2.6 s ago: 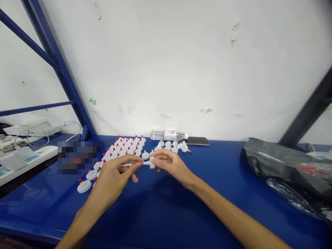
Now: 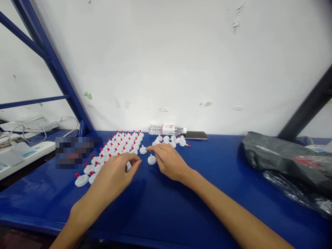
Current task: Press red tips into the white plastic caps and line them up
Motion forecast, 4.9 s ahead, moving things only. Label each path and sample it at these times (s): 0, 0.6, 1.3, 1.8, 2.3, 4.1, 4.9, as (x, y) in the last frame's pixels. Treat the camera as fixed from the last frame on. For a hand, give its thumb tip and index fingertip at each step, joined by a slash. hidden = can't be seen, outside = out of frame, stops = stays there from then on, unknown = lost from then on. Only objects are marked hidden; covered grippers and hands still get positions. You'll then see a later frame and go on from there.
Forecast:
white plastic cap: (151, 160) (153, 167) (150, 171) (150, 171) (149, 172) hidden hidden
left hand: (140, 161)/(140, 163) (153, 173)/(155, 162) (152, 171)/(150, 172) stops
right hand: (156, 155)/(145, 149) (160, 155)/(154, 152) (156, 159)/(156, 161) (149, 164)/(147, 159) (147, 171)/(146, 169) (170, 147)/(166, 143) (188, 148)/(189, 150)

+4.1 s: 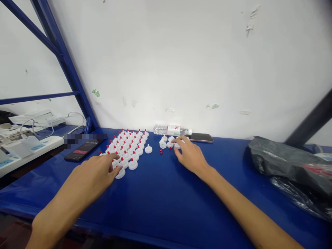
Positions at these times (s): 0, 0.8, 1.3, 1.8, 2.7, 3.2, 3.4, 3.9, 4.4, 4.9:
white plastic cap: hidden (189, 144) (183, 154) (158, 177) (159, 172) (160, 174) (160, 174) (160, 174) (160, 176) (143, 175)
small red tip: hidden (194, 148) (189, 159) (180, 160) (158, 165) (156, 167) (157, 168) (157, 168) (158, 169) (143, 167)
right hand: (176, 147)/(172, 143) (194, 149)/(194, 151) (188, 160)/(189, 162) (164, 182)/(165, 182) (158, 164)/(157, 165) (156, 171)/(154, 171) (157, 171)/(155, 171) (158, 170)/(155, 172) (156, 173)/(155, 167) (158, 173)/(155, 161)

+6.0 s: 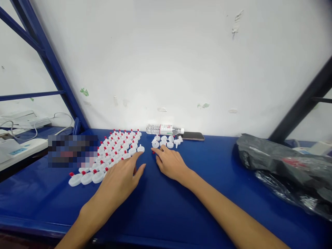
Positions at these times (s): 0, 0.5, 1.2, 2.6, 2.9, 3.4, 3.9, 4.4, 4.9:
white plastic cap: (141, 149) (141, 149) (141, 149) (146, 170) (149, 171) (102, 169) (62, 193) (67, 190) (66, 191)
small red tip: hidden hidden hidden (140, 161) (144, 164) (104, 161) hidden hidden hidden
left hand: (142, 164)/(142, 154) (144, 167)/(143, 156) (144, 161)/(149, 162) (142, 161)/(146, 162) (145, 165)/(150, 165) (103, 163)/(107, 164) (59, 187)/(60, 190) (65, 183)/(64, 189) (69, 184)/(65, 183)
right hand: (158, 156)/(153, 150) (158, 155)/(159, 156) (145, 160)/(143, 154) (141, 152)/(143, 160) (144, 152)/(146, 161) (155, 140)/(153, 150) (153, 143)/(151, 155) (157, 147)/(158, 153) (154, 155)/(149, 146)

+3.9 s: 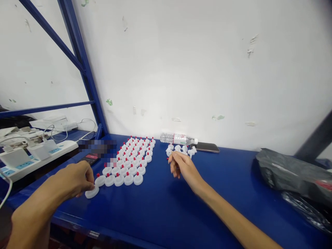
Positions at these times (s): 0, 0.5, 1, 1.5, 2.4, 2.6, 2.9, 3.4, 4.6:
white plastic cap: (169, 152) (169, 152) (169, 153) (164, 160) (159, 174) (152, 179) (145, 188) (151, 186) (160, 188)
small red tip: (168, 159) (168, 159) (168, 159) (168, 159) (168, 159) (168, 159) (165, 166) (159, 182) hidden
left hand: (89, 185)/(90, 189) (92, 183)/(91, 188) (96, 183)/(93, 182) (109, 174)/(104, 167) (156, 178)/(162, 172) (150, 182)/(154, 177) (143, 191)/(145, 192) (148, 189)/(153, 185) (156, 190)/(157, 182)
right hand: (173, 152)/(170, 163) (175, 156)/(175, 162) (170, 163)/(165, 154) (169, 167)/(165, 164) (172, 165)/(167, 168) (165, 179)/(163, 174) (158, 180)/(157, 180) (159, 184)/(159, 185) (157, 185)/(160, 183)

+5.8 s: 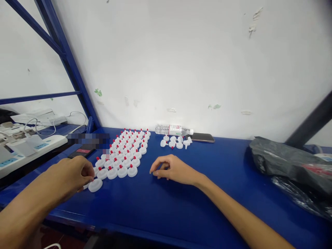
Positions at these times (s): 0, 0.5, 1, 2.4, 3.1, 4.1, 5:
white plastic cap: (163, 143) (163, 143) (159, 156) hidden hidden (158, 177) (156, 177)
small red tip: (172, 147) (172, 147) (172, 147) (172, 147) (172, 147) (160, 151) (153, 171)
left hand: (87, 176)/(91, 183) (100, 168)/(96, 166) (153, 171)/(154, 165) (174, 180)/(176, 182) (172, 179)/(182, 174) (163, 179)/(160, 162) (157, 178)/(152, 179)
right hand: (155, 175)/(151, 174) (165, 154)/(162, 141) (168, 155)/(162, 154) (171, 152)/(168, 149) (166, 154)/(162, 145) (164, 151)/(158, 151) (153, 173)/(153, 172)

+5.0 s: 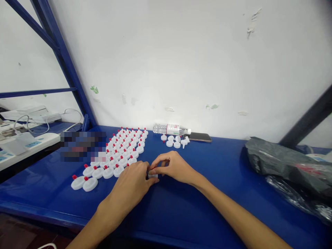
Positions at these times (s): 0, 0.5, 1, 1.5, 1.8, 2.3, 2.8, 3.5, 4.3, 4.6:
white plastic cap: (153, 176) (153, 175) (154, 177) (149, 185) (112, 192) (101, 183) stops
white plastic cap: (184, 142) (184, 142) (184, 142) (184, 142) (184, 142) (184, 142) (185, 144) (157, 170) (159, 176) (158, 174)
small red tip: (149, 170) (154, 168) hidden hidden hidden hidden hidden (97, 176) stops
left hand: (154, 177)/(149, 178) (155, 176)/(149, 178) (149, 170)/(152, 167) (148, 177)/(149, 183) (113, 184)/(108, 191) (101, 175)/(96, 182) unknown
right hand: (150, 173)/(150, 171) (151, 174)/(149, 173) (148, 176)/(150, 174) (154, 188)/(148, 174) (152, 170)/(149, 170) (164, 148)/(163, 156) (185, 144)/(185, 142) (160, 164)/(158, 168) (182, 145)/(181, 144) (182, 144)/(183, 144)

